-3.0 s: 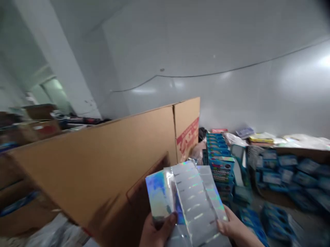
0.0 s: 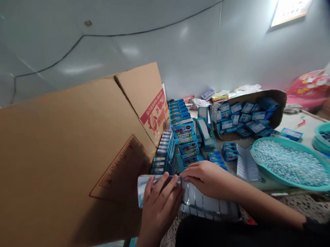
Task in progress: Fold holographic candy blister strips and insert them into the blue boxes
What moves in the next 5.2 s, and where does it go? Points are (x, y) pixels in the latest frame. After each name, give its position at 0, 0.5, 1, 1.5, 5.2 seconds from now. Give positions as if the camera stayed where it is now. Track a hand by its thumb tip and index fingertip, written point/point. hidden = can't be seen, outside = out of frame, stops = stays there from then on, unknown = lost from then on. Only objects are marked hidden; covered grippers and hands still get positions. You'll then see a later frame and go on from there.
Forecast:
bunch of holographic sticker sheets: (190, 196) (242, 146) (244, 141) (249, 131) (299, 130)
holographic sticker strip: hidden hidden (195, 144) (192, 105) hidden
right hand: (186, 178)/(181, 182) (255, 143)/(250, 142) unknown

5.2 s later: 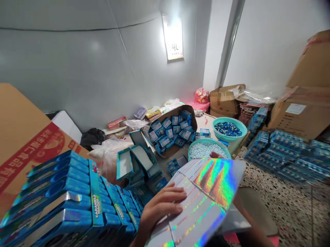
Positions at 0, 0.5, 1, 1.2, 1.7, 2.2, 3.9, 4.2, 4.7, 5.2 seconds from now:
bunch of holographic sticker sheets: (199, 202) (183, 209) (140, 203) (142, 206) (172, 190) (152, 210) (151, 182) (81, 185) (56, 193) (61, 187)
holographic sticker strip: hidden hidden hidden hidden hidden hidden outside (35, 199) (47, 183) (52, 178)
left hand: (175, 234)/(184, 213) (158, 227)/(162, 213) unknown

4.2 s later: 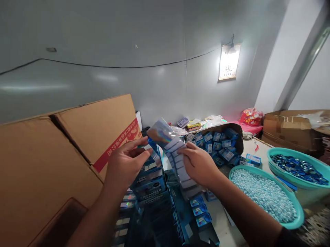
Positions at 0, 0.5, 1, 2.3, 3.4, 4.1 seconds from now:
bunch of holographic sticker sheets: (176, 156) (166, 155) (166, 153) (160, 149) (178, 151) (180, 144)
holographic sticker strip: (154, 155) (157, 149) (155, 148) (154, 154) hidden hidden
left hand: (154, 149)/(148, 140) (155, 142)/(149, 136) (152, 145)/(146, 141) (148, 157)/(152, 151) (160, 144)/(168, 140) (161, 154)/(166, 157)
right hand: (184, 156)/(178, 157) (162, 151)/(164, 158) (165, 147)/(171, 154) (160, 155)/(166, 158) (187, 147)/(173, 139) (193, 131)/(185, 128)

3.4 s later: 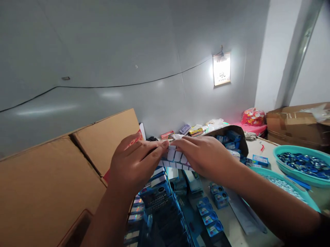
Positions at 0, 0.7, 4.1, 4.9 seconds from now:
bunch of holographic sticker sheets: (176, 154) (178, 149) (203, 171) (232, 178)
left hand: (161, 150)/(167, 146) (162, 159)/(166, 161) (201, 199)/(170, 168) (225, 177)/(222, 175)
right hand: (184, 151)/(171, 145) (188, 136)/(182, 135) (232, 181)/(230, 179) (251, 193)/(242, 172)

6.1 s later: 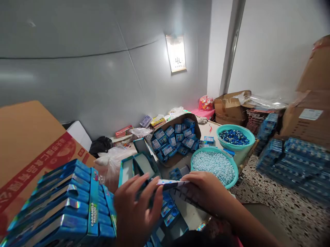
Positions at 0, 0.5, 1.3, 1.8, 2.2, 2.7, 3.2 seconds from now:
bunch of holographic sticker sheets: (180, 190) (175, 201) (130, 186) (48, 191) (89, 167) (156, 205) (125, 222)
holographic sticker strip: hidden hidden (15, 215) (47, 171) (53, 162) (64, 166) (63, 163)
left hand: (158, 185)/(158, 178) (161, 197)/(166, 191) outside (36, 172)/(35, 173) (32, 163)/(37, 164) (47, 164)/(49, 166) (42, 162)/(47, 164)
right hand: (186, 185)/(180, 187) (181, 191)/(169, 183) (137, 166)/(129, 168) (59, 165)/(63, 166) (102, 143)/(99, 149) (161, 193)/(157, 189) (71, 168)/(72, 157)

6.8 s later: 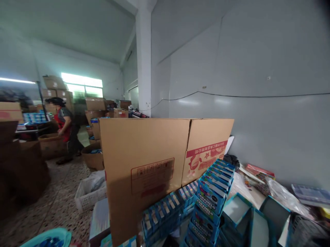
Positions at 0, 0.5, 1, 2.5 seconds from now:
bunch of holographic sticker sheets: hidden outside outside (243, 246)
holographic sticker strip: hidden hidden (216, 239) (230, 161)

